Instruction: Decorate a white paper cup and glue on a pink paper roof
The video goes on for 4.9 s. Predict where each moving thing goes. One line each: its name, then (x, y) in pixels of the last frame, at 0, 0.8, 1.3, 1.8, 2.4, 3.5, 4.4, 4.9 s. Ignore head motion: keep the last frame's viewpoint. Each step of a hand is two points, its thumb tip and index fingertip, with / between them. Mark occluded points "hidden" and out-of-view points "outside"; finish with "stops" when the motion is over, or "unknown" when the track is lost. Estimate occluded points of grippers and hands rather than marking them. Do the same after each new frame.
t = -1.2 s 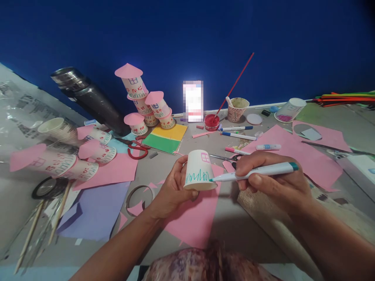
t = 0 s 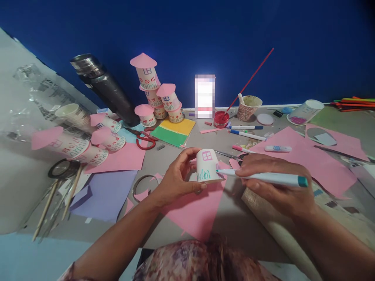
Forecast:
white paper cup with drawn door, window and grass: (208, 165) (209, 165) (209, 165) (210, 166) (204, 162) (197, 156) (195, 162) (195, 162)
white marker with teal tip: (262, 177) (254, 172) (262, 173) (263, 171) (268, 149) (270, 130) (259, 133) (236, 158)
teal marker cap: hidden hidden hidden hidden hidden hidden (182, 156) (178, 146)
left hand: (211, 187)/(204, 153) (209, 190)/(203, 153) (210, 190)/(203, 153) (210, 192)/(202, 154) (207, 179)/(198, 150) (204, 168)/(193, 144) (181, 160)/(184, 158) (178, 139)/(178, 144)
right hand: (241, 180)/(236, 178) (240, 176)/(235, 175) (245, 176)/(238, 176) (246, 173)/(240, 174) (255, 147)/(248, 145) (271, 140)/(271, 133) (265, 139)/(257, 134) (240, 160)/(230, 157)

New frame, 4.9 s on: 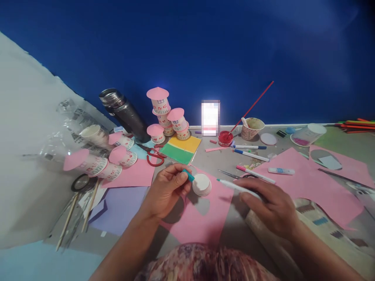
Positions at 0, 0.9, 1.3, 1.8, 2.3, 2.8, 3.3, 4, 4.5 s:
white paper cup with drawn door, window and grass: (202, 185) (202, 185) (202, 185) (204, 181) (208, 173) (230, 189) (227, 184) (210, 179) (208, 179)
white marker with teal tip: (240, 189) (232, 199) (247, 163) (247, 162) (252, 164) stops
teal marker cap: (188, 175) (206, 191) (234, 156) (238, 157) stops
left hand: (189, 173)/(188, 173) (218, 192)/(211, 191) (188, 173)/(184, 168) (201, 198)/(203, 176) (202, 182)/(192, 156) (234, 216)/(219, 166) (222, 202)/(214, 171) (215, 197)/(201, 164) (205, 189)/(196, 164)
right hand: (244, 190)/(235, 185) (234, 200)/(227, 198) (253, 165)/(245, 161) (255, 162)/(252, 157) (252, 164)/(253, 150) (229, 209)/(225, 169) (232, 213)/(229, 162) (241, 181)/(236, 166) (267, 113)/(268, 116)

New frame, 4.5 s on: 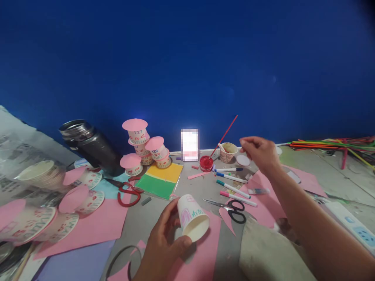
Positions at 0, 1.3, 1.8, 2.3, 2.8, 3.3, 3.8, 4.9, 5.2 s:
white paper cup with drawn door, window and grass: (193, 217) (194, 206) (193, 208) (195, 211) (192, 208) (177, 197) (180, 204) (183, 203) (183, 203)
long red paintbrush: (223, 137) (234, 151) (236, 149) (233, 153) (230, 157) (235, 154) (236, 164) (239, 167) (239, 167)
left hand: (190, 233)/(180, 198) (197, 223)/(182, 193) (195, 221)/(180, 195) (195, 223)/(181, 198) (194, 219)/(179, 195) (180, 213)/(161, 186) (180, 223)/(168, 192) (185, 226)/(169, 191) (186, 228)/(170, 192)
right hand: (238, 141)/(239, 143) (223, 151)/(221, 159) (225, 149)/(223, 157) unknown

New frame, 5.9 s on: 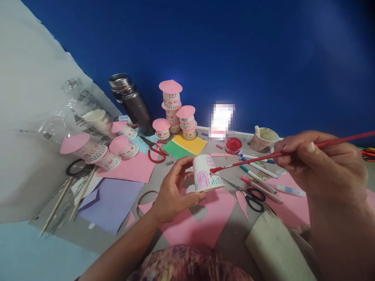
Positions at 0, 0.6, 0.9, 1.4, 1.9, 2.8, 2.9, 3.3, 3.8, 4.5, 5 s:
long red paintbrush: (294, 151) (295, 151) (297, 149) (296, 149) (296, 149) (301, 144) (301, 146) (301, 144) (302, 144) (304, 143) (306, 142)
right hand: (296, 143)/(287, 150) (293, 142)/(286, 149) (298, 139)/(291, 148) (293, 141)/(285, 148) (296, 141)/(287, 148) (292, 134)/(289, 145) (294, 134)/(291, 146) (289, 133)/(286, 146) (287, 133)/(283, 147) (296, 130)/(289, 146) (300, 128)/(296, 144)

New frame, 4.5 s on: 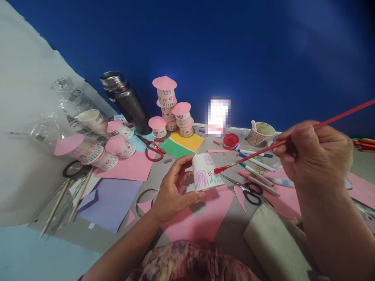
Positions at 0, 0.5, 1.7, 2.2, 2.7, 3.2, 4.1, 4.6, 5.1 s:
long red paintbrush: (295, 136) (298, 135) (299, 138) (300, 139) (301, 139) (300, 141) (304, 138) stops
right hand: (287, 123)/(282, 139) (291, 121)/(288, 137) (288, 129)/(282, 141) (289, 129)/(284, 140) (288, 131)/(283, 141) (292, 131)/(285, 142) (295, 125)/(286, 139) (293, 126)/(285, 140) (298, 125)/(289, 140)

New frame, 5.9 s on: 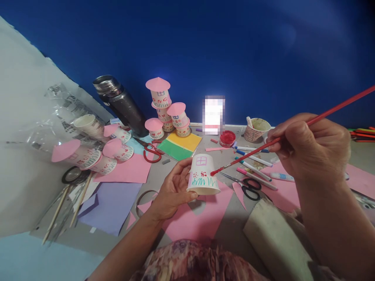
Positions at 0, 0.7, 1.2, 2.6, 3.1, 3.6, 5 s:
white paper cup with drawn door, window and grass: (203, 174) (203, 174) (203, 174) (200, 174) (189, 171) (191, 172) (192, 175)
long red paintbrush: (294, 130) (293, 132) (293, 130) (293, 131) (281, 144) (276, 147) (280, 144)
left hand: (199, 196)/(195, 160) (199, 196)/(195, 161) (199, 197)/(195, 161) (195, 195)/(194, 159) (189, 193)/(188, 155) (191, 196)/(188, 156) (191, 198)/(191, 158)
right hand: (281, 122)/(275, 136) (283, 121)/(277, 134) (278, 122)/(273, 135) (286, 119)/(278, 133) (284, 137)/(280, 140) (276, 142)/(274, 145) (276, 139)/(271, 142)

